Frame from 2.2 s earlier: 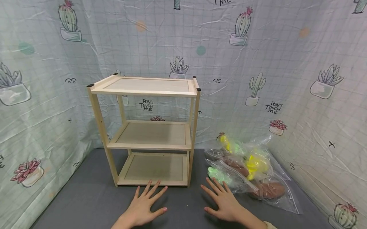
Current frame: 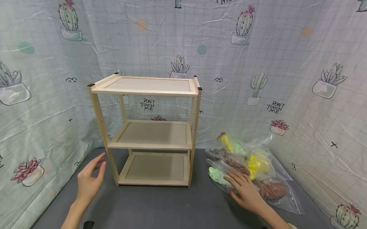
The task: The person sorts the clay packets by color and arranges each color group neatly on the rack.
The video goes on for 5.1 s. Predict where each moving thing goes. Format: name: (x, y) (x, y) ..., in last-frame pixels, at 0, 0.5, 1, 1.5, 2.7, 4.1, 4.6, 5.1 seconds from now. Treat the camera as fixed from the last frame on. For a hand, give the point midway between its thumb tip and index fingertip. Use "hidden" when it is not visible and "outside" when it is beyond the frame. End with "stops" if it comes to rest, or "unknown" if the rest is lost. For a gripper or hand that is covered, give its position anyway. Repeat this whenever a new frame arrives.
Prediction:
green clay packet: (220, 176) (220, 176) (220, 176) (220, 176) (218, 176) (224, 163) (229, 140) (231, 117)
left hand: (103, 160) (105, 152) (112, 156) stops
right hand: (225, 184) (224, 183) (222, 181) (219, 182) (219, 180) (223, 162) (235, 136) (241, 109)

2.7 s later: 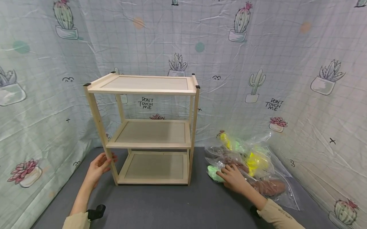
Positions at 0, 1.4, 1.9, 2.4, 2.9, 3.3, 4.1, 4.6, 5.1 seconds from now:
green clay packet: (217, 174) (223, 162) (227, 139) (229, 115) (225, 83) (205, 58) (171, 80) (177, 81) (176, 82)
right hand: (219, 178) (222, 160) (233, 135) (239, 108) (235, 70) (212, 42) (173, 75) (180, 84) (190, 92)

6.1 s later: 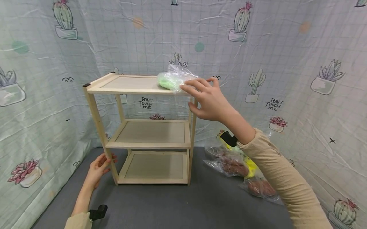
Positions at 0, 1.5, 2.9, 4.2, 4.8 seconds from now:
green clay packet: (173, 81) (115, 78) (119, 76) stops
right hand: (183, 95) (122, 99) (144, 113) (223, 160) (237, 146)

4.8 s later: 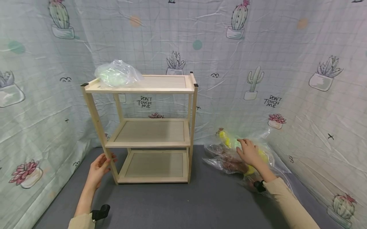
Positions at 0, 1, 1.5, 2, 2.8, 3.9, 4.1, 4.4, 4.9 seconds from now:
green clay packet: (235, 143) (235, 143) (234, 142) (235, 143) (233, 139) (222, 160) stops
yellow clay packet: (225, 138) (225, 138) (225, 138) (225, 138) (219, 138) (209, 143) stops
right hand: (236, 144) (236, 142) (235, 144) (237, 148) (241, 138) (224, 160) (224, 165) (223, 169) (223, 170)

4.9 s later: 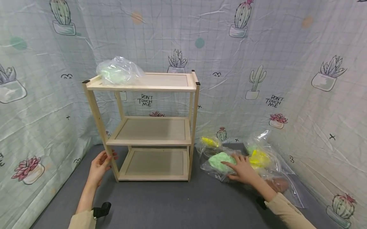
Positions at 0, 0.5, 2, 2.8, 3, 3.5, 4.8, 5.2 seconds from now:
green clay packet: (221, 162) (226, 161) (226, 84) (191, 73) (184, 74) (178, 76) (166, 78) (161, 76)
right hand: (223, 169) (228, 168) (232, 88) (188, 74) (179, 75) (179, 85) (168, 88) (161, 94)

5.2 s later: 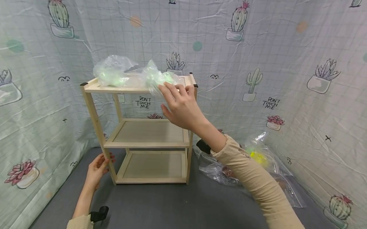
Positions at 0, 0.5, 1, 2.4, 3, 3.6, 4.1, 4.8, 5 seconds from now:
green clay packet: (159, 78) (156, 78) (152, 77) stops
right hand: (159, 95) (150, 97) (145, 96) (190, 121) (224, 139) (241, 144) (249, 143) (249, 148) (247, 149)

